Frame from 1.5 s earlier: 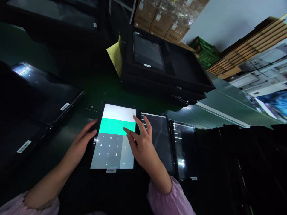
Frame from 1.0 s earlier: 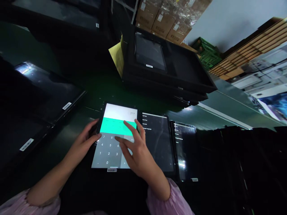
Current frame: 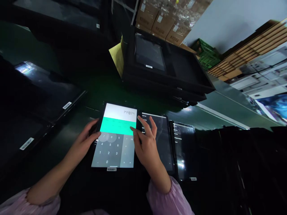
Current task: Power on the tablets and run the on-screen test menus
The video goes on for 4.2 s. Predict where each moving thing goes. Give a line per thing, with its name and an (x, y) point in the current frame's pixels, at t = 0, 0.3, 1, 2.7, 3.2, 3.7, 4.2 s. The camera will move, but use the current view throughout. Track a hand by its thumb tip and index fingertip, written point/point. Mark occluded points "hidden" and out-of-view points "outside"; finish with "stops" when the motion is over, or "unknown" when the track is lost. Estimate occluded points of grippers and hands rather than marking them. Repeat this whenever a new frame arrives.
left hand: (101, 128)/(100, 119) (100, 128)/(99, 118) (106, 112)/(104, 105) (104, 108)/(105, 101) (104, 112)/(103, 103) (102, 115)/(104, 105) (108, 114)/(105, 103)
right hand: (135, 132)/(128, 130) (144, 129)/(138, 127) (188, 131)/(177, 126) (189, 140)/(197, 136) unknown

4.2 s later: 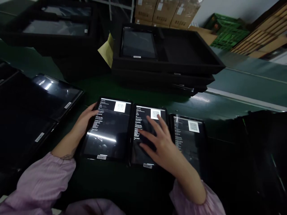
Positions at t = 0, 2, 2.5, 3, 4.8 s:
left hand: (101, 110)/(100, 101) (100, 103)/(101, 99) unknown
right hand: (145, 140)/(141, 129) (199, 140)/(188, 137) (188, 141)/(178, 139) (204, 138)/(193, 134) (192, 135)/(182, 130)

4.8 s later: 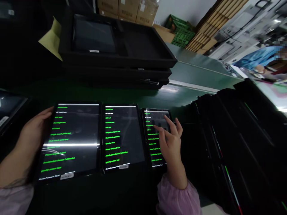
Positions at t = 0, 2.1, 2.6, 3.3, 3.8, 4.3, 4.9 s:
black tablet with barcode label: (9, 109) outside outside (171, 142) (165, 140) stops
black tablet with barcode label: hidden outside hidden (122, 140) stops
black tablet with barcode label: hidden hidden outside (57, 148) (64, 150) stops
right hand: (159, 129)/(152, 126) outside outside/(29, 181) (171, 176)/(165, 169) (171, 124)/(172, 115) (173, 122)/(174, 115) (175, 123)/(176, 114)

